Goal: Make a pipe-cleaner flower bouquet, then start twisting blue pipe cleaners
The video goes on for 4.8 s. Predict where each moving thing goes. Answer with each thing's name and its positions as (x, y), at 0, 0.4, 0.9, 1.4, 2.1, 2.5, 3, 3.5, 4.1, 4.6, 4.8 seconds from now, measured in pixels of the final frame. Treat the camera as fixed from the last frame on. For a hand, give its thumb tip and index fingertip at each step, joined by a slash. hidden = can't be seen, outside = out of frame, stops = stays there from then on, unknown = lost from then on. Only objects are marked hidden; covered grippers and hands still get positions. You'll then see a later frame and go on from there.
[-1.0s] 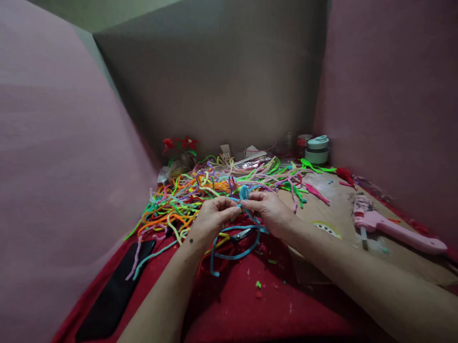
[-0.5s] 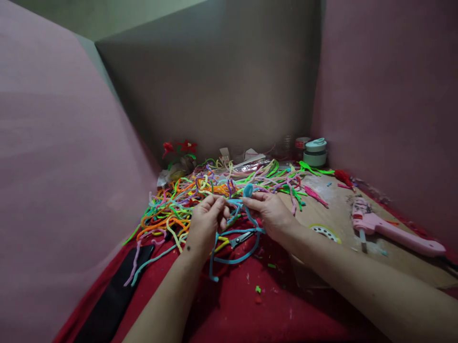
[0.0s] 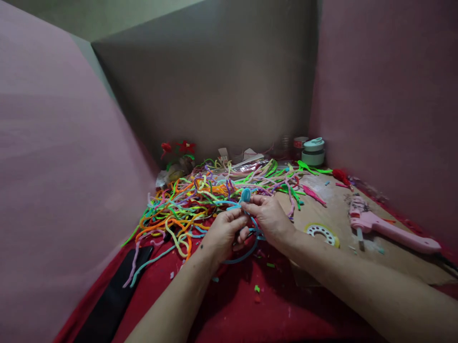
blue pipe cleaner with coiled end: (245, 200) (238, 202) (233, 212) (238, 210) (237, 213) (241, 203) (250, 194) (249, 199) (240, 205) (238, 208) (237, 208)
left hand: (253, 219)/(251, 226) (228, 202)/(230, 206) (238, 215)/(238, 215) (240, 214)/(243, 213) (234, 205)/(234, 209) (241, 214)/(237, 220) (243, 208)/(242, 210) (249, 211)/(244, 216) (238, 208)/(236, 210) (242, 210)/(239, 213) (241, 212)/(239, 213)
right hand: (240, 204)/(243, 208) (236, 207)/(239, 210) (237, 229)/(241, 227) (239, 225)/(244, 225) (236, 222)/(244, 225) (236, 209)/(249, 213) (244, 196)/(248, 199) (243, 201)/(245, 206) (240, 215)/(242, 214) (239, 216)/(242, 218) (240, 216)/(241, 219)

